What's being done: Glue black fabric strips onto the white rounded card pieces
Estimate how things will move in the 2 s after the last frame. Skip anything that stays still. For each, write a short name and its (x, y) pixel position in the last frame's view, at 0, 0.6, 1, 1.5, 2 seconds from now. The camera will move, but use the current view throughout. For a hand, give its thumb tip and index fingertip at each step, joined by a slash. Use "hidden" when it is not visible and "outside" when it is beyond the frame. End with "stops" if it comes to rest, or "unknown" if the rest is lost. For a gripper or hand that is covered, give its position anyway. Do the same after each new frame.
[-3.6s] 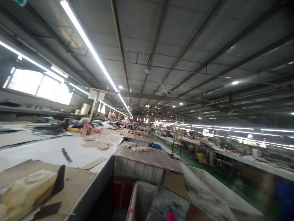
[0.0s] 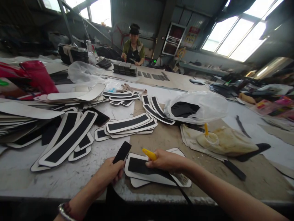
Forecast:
yellow-handled glue brush: (158, 161) (154, 160) (186, 167) stops
bunch of black fabric strips: (121, 154) (126, 152) (126, 153) (127, 154) hidden
left hand: (125, 162)/(122, 171) (134, 160)/(129, 164) (134, 161)/(123, 168) (136, 162)/(124, 171) unknown
right hand: (148, 166)/(156, 167) (147, 168)/(153, 170) (183, 170)/(184, 172) (180, 170)/(181, 171) (181, 169)/(181, 171)

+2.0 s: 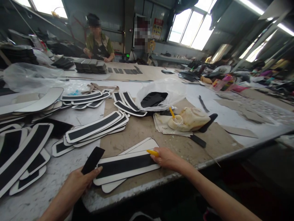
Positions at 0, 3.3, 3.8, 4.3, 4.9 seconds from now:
yellow-handled glue brush: (155, 154) (172, 168) (171, 165) (173, 167) (153, 140)
bunch of black fabric strips: hidden (48, 186) hidden hidden (45, 168)
black fabric strip: (125, 165) (116, 174) (114, 173) (117, 170) (111, 158)
white rounded card: (126, 166) (115, 178) (113, 177) (116, 173) (110, 159)
right hand: (153, 156)/(154, 158) (154, 162)/(158, 165) (153, 162)/(158, 164) (157, 156)/(158, 161) (138, 136)/(142, 144)

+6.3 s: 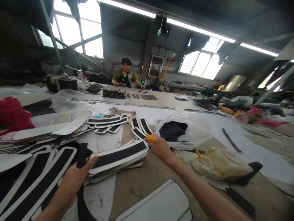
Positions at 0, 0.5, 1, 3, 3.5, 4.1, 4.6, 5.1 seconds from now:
yellow-handled glue brush: (152, 140) (173, 205) outside (215, 157) (227, 162) (240, 200) outside (165, 218)
bunch of black fabric strips: (83, 158) outside outside hidden hidden outside outside outside
left hand: (97, 160)/(92, 161) outside outside unknown
right hand: (145, 139)/(151, 143) (175, 180)/(170, 188) (162, 195)/(156, 205) (208, 158)/(207, 159) (222, 161)/(221, 161) (237, 190)/(237, 190) (150, 220)/(152, 219) (162, 207)/(164, 207)

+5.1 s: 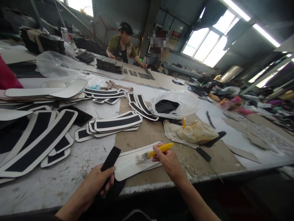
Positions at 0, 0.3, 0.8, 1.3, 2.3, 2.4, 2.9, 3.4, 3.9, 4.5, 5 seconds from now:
yellow-handled glue brush: (154, 153) (172, 148) (184, 149) (171, 151) (144, 185) (139, 199) (159, 200) (194, 159) (133, 155) (137, 157) (164, 150)
bunch of black fabric strips: (110, 160) (111, 160) (110, 160) (110, 160) (76, 207) (105, 205) (130, 186) (119, 202) (103, 162) (110, 155) (111, 156)
black fabric strip: hidden hidden hidden hidden hidden (123, 193) (146, 174) (184, 183) (143, 166) (140, 165) (140, 160)
left hand: (116, 164)/(112, 183) (118, 164)/(112, 181) (118, 164)/(112, 182) (118, 165)/(112, 182) (89, 218)/outside (120, 216)/(118, 220) (140, 195)/(136, 189) (127, 205)/(124, 199) (115, 163)/(110, 176) (119, 161)/(112, 173) (120, 161)/(114, 175)
right hand: (153, 146)/(154, 149) (170, 143)/(171, 145) (181, 146)/(180, 147) (170, 147)/(169, 148) (124, 195)/(127, 192) (115, 209)/(126, 204) (147, 182)/(146, 183) (177, 151)/(176, 155) (129, 161)/(135, 164) (135, 167)/(140, 165) (160, 148)/(162, 150)

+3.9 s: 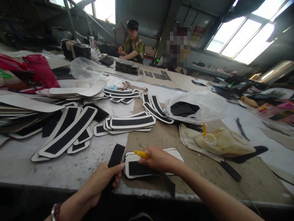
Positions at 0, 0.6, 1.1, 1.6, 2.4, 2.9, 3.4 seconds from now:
yellow-handled glue brush: (145, 156) (148, 159) (178, 156) (176, 154) (175, 154) (181, 155) (182, 155)
bunch of black fabric strips: (116, 158) (122, 152) (123, 153) (126, 153) stops
black fabric strip: (154, 169) (151, 168) (151, 163) (152, 162) stops
left hand: (127, 161)/(121, 173) (130, 160)/(123, 170) (131, 160)/(124, 172) (135, 158)/(127, 172) stops
right hand: (140, 161)/(145, 166) (146, 169)/(150, 168) (174, 154)/(176, 156) (173, 155)/(174, 155) (174, 155)/(174, 156) (176, 155)/(179, 155) (178, 155)/(179, 158)

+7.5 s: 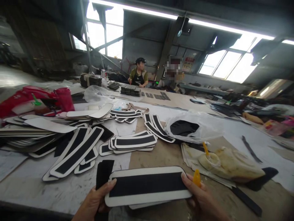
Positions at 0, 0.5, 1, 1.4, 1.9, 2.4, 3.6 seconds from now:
yellow-handled glue brush: (195, 187) (173, 156) (181, 147) (172, 148) (176, 142) (177, 165) (194, 177)
bunch of black fabric strips: (104, 175) (105, 143) (109, 156) (113, 160) (108, 162) (126, 178) (123, 183)
white rounded card: (147, 186) (139, 146) (146, 149) (146, 151) (141, 135) (137, 144) (137, 144)
black fabric strip: (147, 185) (139, 145) (146, 149) (146, 150) (141, 135) (137, 144) (137, 144)
left hand: (117, 177)/(116, 184) (115, 142)/(108, 152) (118, 160)/(110, 167) (121, 163)/(117, 166) (117, 165)/(112, 171) (133, 184)/(125, 204) (131, 189)/(124, 207)
right hand: (181, 173)/(182, 184) (164, 136)/(167, 146) (173, 144)/(174, 149) (167, 149)/(170, 152) (165, 133)/(170, 139) (186, 147)/(177, 157) (189, 165)/(186, 172)

